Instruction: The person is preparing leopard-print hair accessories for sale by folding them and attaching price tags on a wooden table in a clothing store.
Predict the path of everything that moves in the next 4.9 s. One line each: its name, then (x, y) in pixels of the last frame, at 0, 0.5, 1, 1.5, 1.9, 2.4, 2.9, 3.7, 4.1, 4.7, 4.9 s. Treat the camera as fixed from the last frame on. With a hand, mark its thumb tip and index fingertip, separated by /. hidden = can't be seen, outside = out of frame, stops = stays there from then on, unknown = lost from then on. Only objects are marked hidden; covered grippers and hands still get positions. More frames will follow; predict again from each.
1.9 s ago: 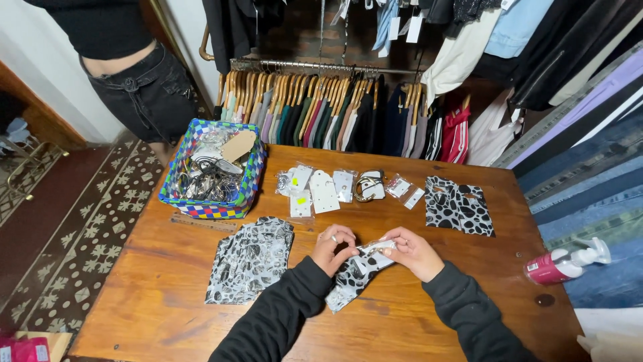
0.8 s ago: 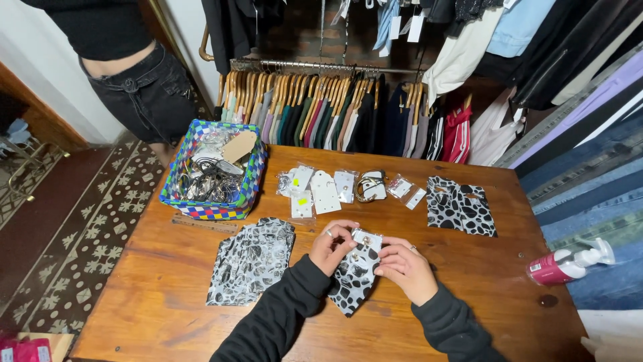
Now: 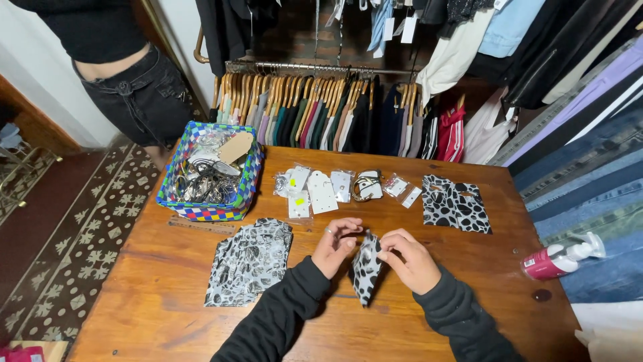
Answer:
leopard-print gift bag: (366, 267) (383, 267) (401, 253) (461, 203) stops
gold cuff bracelet: (365, 186) (365, 186) (365, 186) (365, 186) (365, 186) (364, 182) (376, 228) (382, 233) (389, 232) (382, 226) (382, 225)
leopard-print gift bag: hidden hidden hidden hidden hidden hidden (287, 253) (344, 285) (346, 286) (369, 273) (370, 273)
left hand: (352, 240)/(354, 230) (377, 269)/(381, 260) (372, 269)/(376, 261) (363, 273)/(370, 269) (269, 259)/(270, 252) (273, 249)/(269, 236) (259, 228)/(271, 221) (356, 256)/(352, 245) (357, 250)/(350, 248) (363, 257)/(356, 250) (360, 254)/(355, 247)
right hand: (382, 253)/(382, 251) (382, 241)/(386, 230) (411, 242)/(407, 236) (464, 192)/(481, 178) (377, 199)/(376, 180) (366, 192)/(368, 188) (387, 245)/(383, 240) (388, 249)/(384, 240) (386, 245)/(380, 242) (380, 249)/(378, 247) (383, 247)/(382, 247)

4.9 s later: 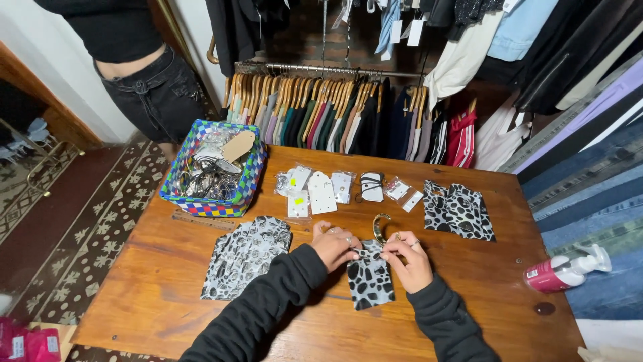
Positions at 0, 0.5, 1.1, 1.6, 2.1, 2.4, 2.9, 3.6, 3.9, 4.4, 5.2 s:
gold cuff bracelet: (381, 227) (386, 225) (381, 247) hidden hidden hidden hidden hidden hidden hidden hidden
leopard-print gift bag: (370, 276) (376, 275) (367, 280) (357, 265) (368, 245) (360, 251) (387, 254) (465, 233) (450, 232) stops
left hand: (360, 256)/(356, 249) (364, 265)/(354, 255) (368, 256)/(367, 243) (364, 244)/(359, 238) (373, 241)/(368, 238) (372, 233)/(371, 230) (384, 235)/(384, 230) (312, 255)/(317, 251) (257, 237)/(263, 227) (282, 230)/(277, 224) (313, 246)/(306, 243)
right hand: (384, 250)/(383, 250) (400, 243)/(391, 241) (388, 238)/(380, 236) (380, 240)/(373, 238) (379, 234)/(375, 230) (379, 231)/(369, 232) (381, 268)/(397, 221) (473, 218)/(486, 201) (451, 209)/(457, 192) (320, 198)/(324, 177) (307, 173)/(311, 161)

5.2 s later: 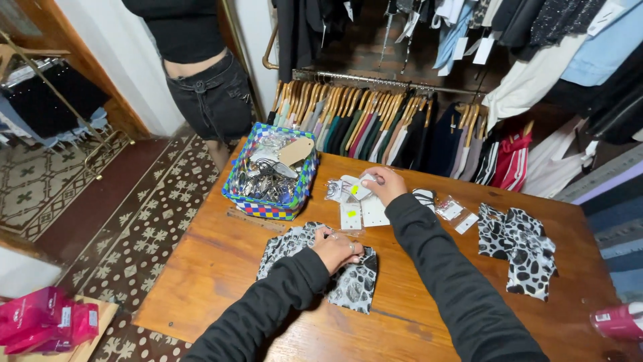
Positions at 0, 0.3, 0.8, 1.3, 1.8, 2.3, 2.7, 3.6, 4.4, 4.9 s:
earring packet with yellow sticker: (361, 187) (389, 222) (405, 240) (405, 239) (436, 235) (428, 240) (418, 248) hidden hidden hidden
leopard-print gift bag: (354, 282) (382, 268) (401, 281) (400, 283) (397, 270) (411, 279) (406, 278) (493, 273) (611, 274) (531, 287)
left hand: (362, 259)/(355, 255) (372, 257)/(366, 249) (395, 253)/(393, 243) (395, 250)/(390, 240) (388, 251)/(381, 243) (398, 258)/(392, 250) (398, 251)/(390, 244) (429, 263)/(422, 252) (360, 242)/(361, 237) (305, 247)/(308, 231)
right hand: (361, 184)/(365, 173) (399, 220)/(404, 205) (402, 237)/(407, 217) (407, 236)/(414, 222) (446, 233)/(447, 222) (418, 245)/(424, 237) (405, 254)/(408, 248) (427, 272)/(448, 229) (491, 227)/(493, 218) (409, 218)/(409, 201)

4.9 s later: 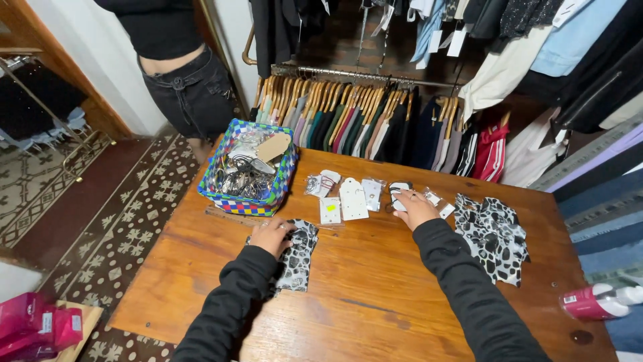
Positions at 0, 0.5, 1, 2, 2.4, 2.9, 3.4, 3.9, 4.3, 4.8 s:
large white arched earring card: (353, 199) (355, 199) (383, 201) (417, 234) (419, 232) (408, 223) (411, 235) stops
leopard-print gift bag: hidden hidden (327, 269) (406, 266) (402, 264) (406, 258) (392, 258) (391, 259) stops
left hand: (291, 243)/(294, 227) (299, 237)/(296, 230) (337, 245)/(332, 241) (386, 264)/(379, 255) (387, 252)/(391, 242) (393, 252)/(389, 249) (387, 248)/(387, 243) (390, 243)/(387, 237) (396, 245)/(395, 243) (400, 244)/(400, 240)
right hand: (394, 211)/(393, 194) (351, 194)/(355, 167) (392, 192)/(393, 185) (440, 225)/(433, 210) (427, 214)/(416, 205) (430, 205)/(418, 195) (428, 217)/(418, 213) (423, 218)/(412, 214) (420, 217)/(409, 213) (414, 224)/(403, 221)

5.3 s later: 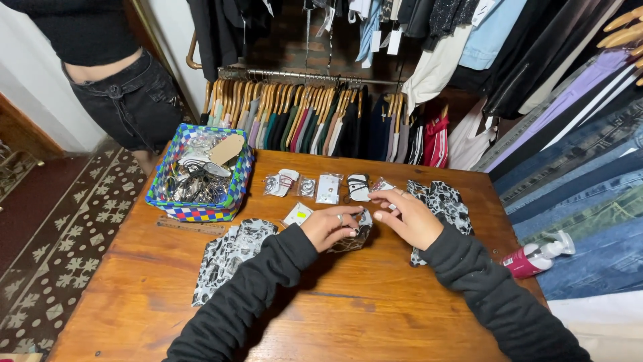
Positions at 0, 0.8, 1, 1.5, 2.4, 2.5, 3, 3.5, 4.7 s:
leopard-print gift bag: (352, 236) (427, 251) (455, 250) (446, 250) stops
earring packet with yellow sticker: (298, 215) (298, 215) (298, 215) (298, 215) (319, 244) (327, 245) (359, 250) (365, 243) (355, 238)
leopard-print gift bag: hidden hidden hidden hidden hidden hidden (317, 284) (330, 281) (326, 271)
left hand: (357, 230)/(357, 228) (371, 231)/(379, 228) (348, 233)/(353, 234) (253, 232)/(253, 221) (262, 232)/(257, 224) (263, 232)/(260, 229) (330, 246)/(328, 244) (334, 248)/(328, 245) (344, 242)/(338, 235)
right hand: (377, 215)/(371, 198) (441, 224)/(435, 220) (467, 222)/(465, 221) (391, 206)/(387, 195) (317, 244)/(316, 233) (326, 245)/(327, 233) (368, 248)/(367, 236) (375, 240)/(373, 238) (359, 238)/(363, 222)

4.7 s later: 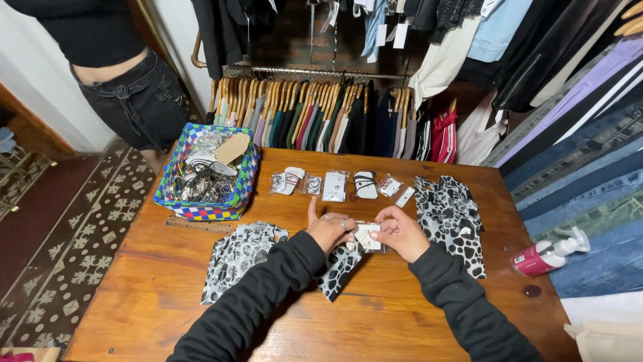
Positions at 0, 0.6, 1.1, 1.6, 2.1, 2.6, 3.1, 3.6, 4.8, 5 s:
earring packet with yellow sticker: (369, 236) (369, 239) (373, 238) (377, 249) (379, 257) (381, 267) (383, 267) (378, 264) (365, 217) (370, 215)
leopard-print gift bag: (340, 269) (341, 262) (339, 270) (341, 273) (341, 280) (342, 286) (344, 293) (347, 275) (347, 250) (354, 253)
left hand: (357, 240)/(350, 233) (358, 241)/(352, 233) (360, 241)/(353, 235) (360, 246)/(354, 238) (368, 254)/(359, 243) (368, 265)/(360, 250) (362, 264)/(357, 252) (372, 256)/(366, 251) (350, 213)/(347, 204) (355, 213)/(353, 200)
right hand: (372, 236)/(376, 220) (372, 240)/(374, 229) (377, 239)/(379, 227) (379, 247)/(379, 237) (376, 256)/(375, 244) (375, 265)/(373, 254) (382, 264)/(378, 254) (376, 258)/(374, 241) (387, 248)/(386, 239) (374, 245)/(379, 229)

